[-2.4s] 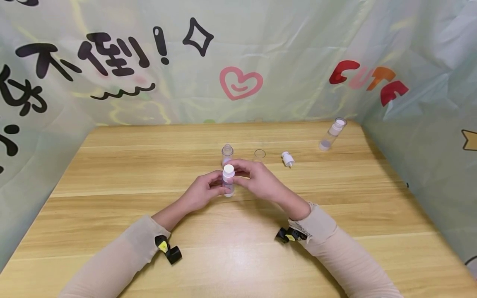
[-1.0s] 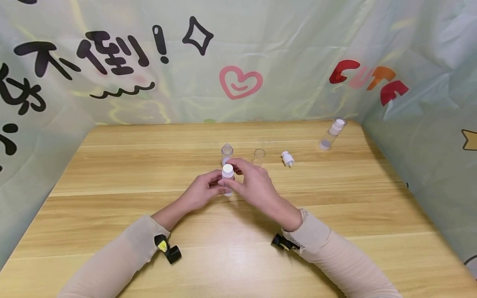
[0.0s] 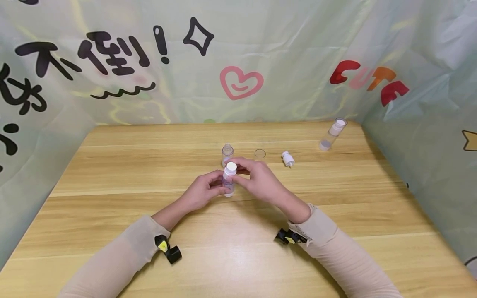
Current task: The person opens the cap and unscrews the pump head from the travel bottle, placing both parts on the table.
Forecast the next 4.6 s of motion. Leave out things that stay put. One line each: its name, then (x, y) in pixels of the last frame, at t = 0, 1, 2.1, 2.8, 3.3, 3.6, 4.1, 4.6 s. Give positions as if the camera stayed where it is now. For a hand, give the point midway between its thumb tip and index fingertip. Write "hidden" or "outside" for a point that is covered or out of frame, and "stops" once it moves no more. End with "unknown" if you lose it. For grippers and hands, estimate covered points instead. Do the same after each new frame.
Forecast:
white pump head: (230, 169) (234, 166) (241, 161) (247, 163) (255, 164) (261, 165) (271, 165) (280, 168)
right hand: (229, 171) (234, 169) (241, 164) (247, 165) (255, 165) (261, 165) (271, 166) (280, 167)

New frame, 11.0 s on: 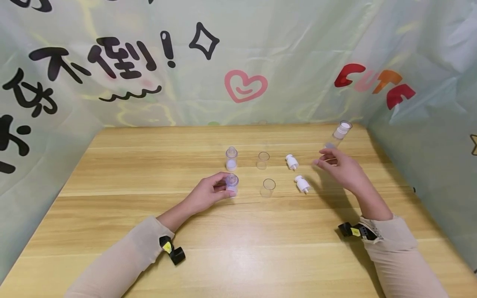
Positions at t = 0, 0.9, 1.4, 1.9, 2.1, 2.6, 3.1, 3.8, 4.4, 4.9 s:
clear capped travel bottle with white pump: (338, 137) (338, 137) (337, 138) (336, 138) (336, 139) (334, 144) (335, 150) (334, 160) (333, 172) (330, 182)
left hand: (238, 187) (238, 187) (238, 187) (238, 186) (238, 186) (238, 187) (239, 186) (236, 179) (243, 178) (257, 191)
right hand: (322, 156) (353, 131) (349, 124) (344, 124) (344, 126) (341, 134) (343, 138) (342, 149) (340, 160) (337, 171)

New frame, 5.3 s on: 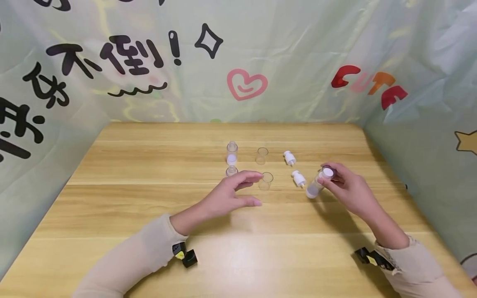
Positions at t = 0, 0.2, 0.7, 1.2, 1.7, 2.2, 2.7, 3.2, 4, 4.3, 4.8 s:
clear capped travel bottle with white pump: (319, 183) (314, 186) (303, 194) (290, 200) (281, 203) (273, 203) (263, 203) (253, 201) (237, 200) (232, 199) (230, 201)
left hand: (266, 191) (271, 194) (279, 206) (283, 208) (285, 208) (281, 211) (274, 211) (265, 211) (247, 208) (241, 209) (239, 210)
right hand: (325, 174) (320, 179) (308, 188) (294, 195) (284, 199) (275, 197) (263, 198) (255, 196) (235, 195) (229, 196) (228, 197)

